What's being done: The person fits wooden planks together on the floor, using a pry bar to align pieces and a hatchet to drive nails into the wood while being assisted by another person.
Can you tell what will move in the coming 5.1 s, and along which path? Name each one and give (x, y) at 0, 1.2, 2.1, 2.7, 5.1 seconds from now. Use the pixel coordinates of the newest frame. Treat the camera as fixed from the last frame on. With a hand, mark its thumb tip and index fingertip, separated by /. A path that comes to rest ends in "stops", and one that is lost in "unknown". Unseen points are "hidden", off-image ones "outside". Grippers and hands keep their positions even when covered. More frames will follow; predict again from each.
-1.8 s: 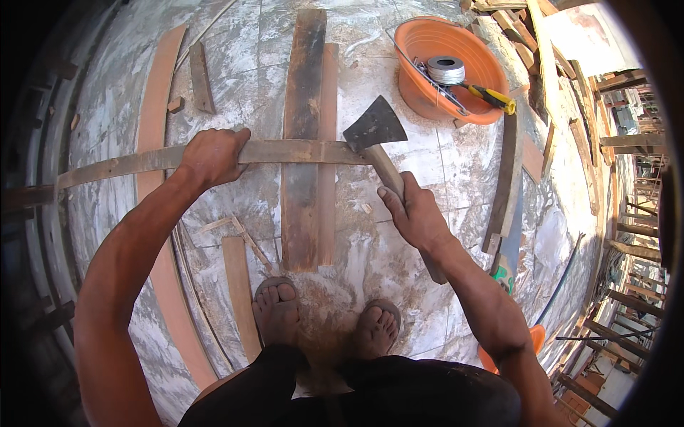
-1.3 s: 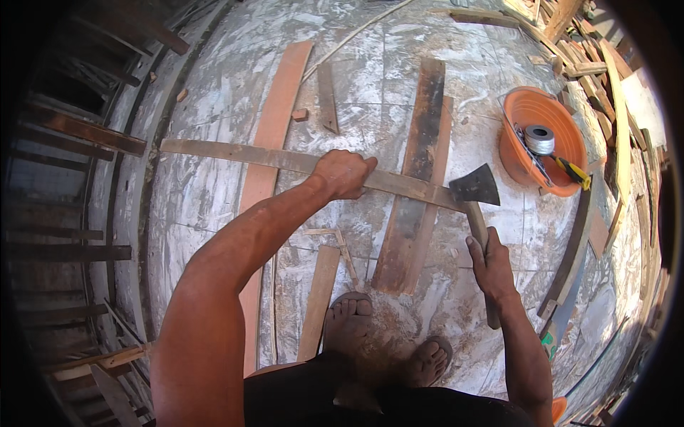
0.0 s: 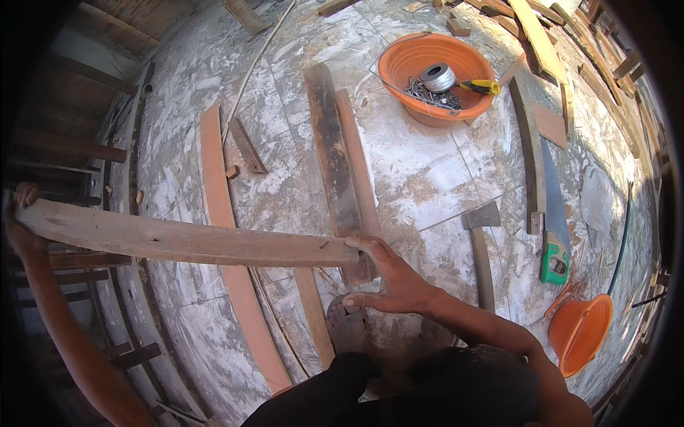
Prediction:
long gray-brown wooden plank: (187, 242) (360, 154) (360, 168) (368, 149) hidden
right hand: (351, 295)/(355, 238) (382, 271)/(393, 265) (371, 281)/(389, 251) (383, 250)/(384, 246) (587, 318)/(579, 319)

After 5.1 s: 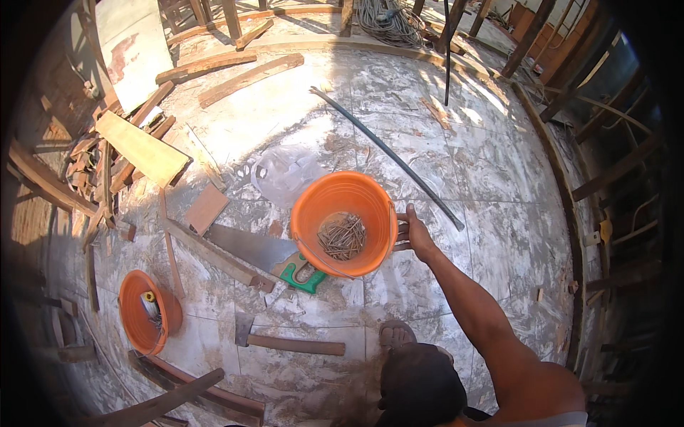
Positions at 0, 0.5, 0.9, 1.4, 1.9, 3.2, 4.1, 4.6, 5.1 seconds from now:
long gray-brown wooden plank: hidden hidden hidden hidden hidden hidden (88, 410) outside outside
blue steel pry bar: (390, 153) (381, 137) (412, 172) (280, 137) (141, 352) (110, 347) (133, 401) (141, 414) outside
right hand: (414, 208)/(417, 210) (425, 196)/(433, 196) (442, 236)/(440, 252) (432, 290)/(441, 293) outside/(415, 411) outside (234, 405)/(231, 388) (199, 416)/(186, 395) (207, 419)/(194, 397)

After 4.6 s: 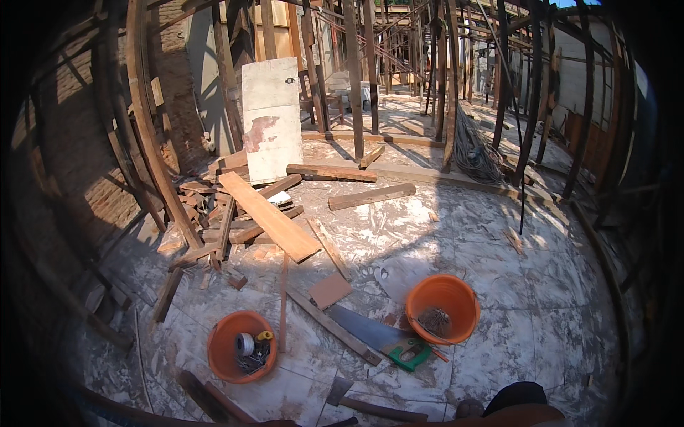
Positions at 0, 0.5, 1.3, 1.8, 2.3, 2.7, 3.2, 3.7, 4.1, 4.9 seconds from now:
long gray-brown wooden plank: (153, 424) outside outside outside outside outside outside outside outside outside
blue steel pry bar: (182, 423) outside outside outside outside outside outside outside (332, 373) (338, 389)
right hand: outside outside outside/(385, 424) outside outside outside outside/(410, 424) (405, 424)/(419, 411) (412, 384)/(430, 380) (364, 402)/(363, 394)

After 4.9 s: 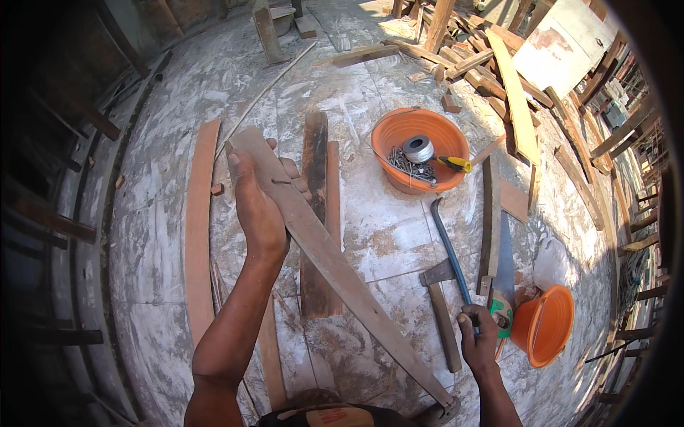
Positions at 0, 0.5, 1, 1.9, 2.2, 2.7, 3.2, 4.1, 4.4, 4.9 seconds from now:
long gray-brown wooden plank: (342, 278) (373, 270) (427, 271) (346, 281) (354, 239) (381, 230) (336, 213) (283, 290) (303, 286) (314, 233)
dark board with reddish plywood strip: (318, 208) (318, 208) (318, 208) (318, 208) (318, 208) (307, 217) (302, 305) (292, 324) (303, 309) (275, 313)
left hand: (236, 151)/(277, 144) (321, 103)/(309, 95) (382, 73)/(363, 69) (228, 124)/(266, 128) (234, 140)/(293, 133) (320, 281)/(291, 259) (239, 360)/(250, 330) (234, 310)/(250, 313) (177, 295)/(206, 287) (182, 268)/(213, 252)
right hand: (459, 318)/(466, 311) (377, 168)/(389, 153) (430, 123)/(431, 96) (474, 358)/(490, 334) (422, 365)/(431, 345) (415, 338)/(426, 320) (443, 327)/(450, 297) (386, 288)/(381, 260) (361, 298)/(368, 269) (388, 351)/(398, 325)

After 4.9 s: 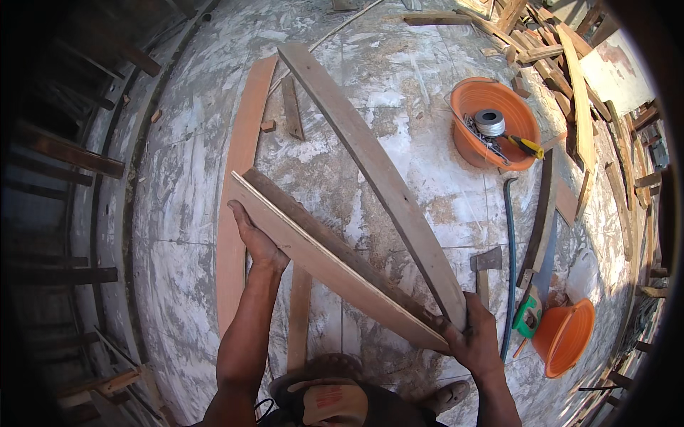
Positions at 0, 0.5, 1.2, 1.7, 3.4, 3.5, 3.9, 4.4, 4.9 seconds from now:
long gray-brown wooden plank: (387, 184) (348, 237) (351, 252) (392, 286) (420, 318) (421, 319) (434, 304) (442, 316) (436, 313)
dark board with reddish plywood strip: (337, 267) (338, 268) (340, 270) (376, 292) (405, 316) (407, 315) (418, 301) (425, 309) (417, 303)
left hand: (228, 203)/(267, 188) (245, 202)/(296, 186) (245, 198)/(298, 178) (291, 207)/(316, 205) (311, 203)/(340, 211) (312, 201)/(341, 210) (343, 169)/(354, 189) (366, 161)/(361, 185) (392, 166)/(376, 187)
right hand: (441, 328)/(456, 301) (439, 349)/(451, 321) (432, 364)/(448, 334) (451, 374)/(466, 347) (453, 384)/(470, 354) (453, 383)/(471, 354) (463, 368)/(475, 345) (451, 353)/(464, 349) (442, 354)/(446, 352)

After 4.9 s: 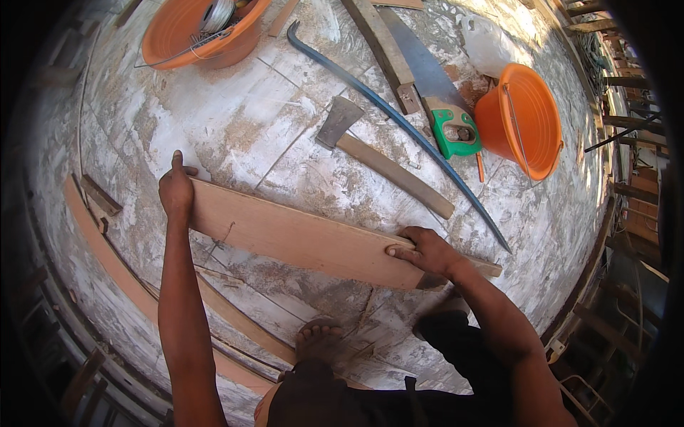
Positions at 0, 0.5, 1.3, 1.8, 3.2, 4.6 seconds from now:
long gray-brown wooden plank: (342, 222) (349, 223) (452, 296) (466, 280) (331, 241) (365, 224)
dark board with reddish plywood strip: (305, 239) (306, 239) (307, 229) (320, 220) (322, 256) (358, 239)
left hand: (176, 151)/(192, 175) (176, 151)/(191, 179) (193, 172)/(187, 170) (252, 228)/(246, 221) (316, 247)/(319, 233) (309, 270)/(262, 261)
right hand: (390, 254)/(400, 240) (391, 254)/(403, 233) (415, 255)/(421, 238) (417, 244)/(420, 233) (427, 277)/(450, 239) (417, 260)/(411, 226)

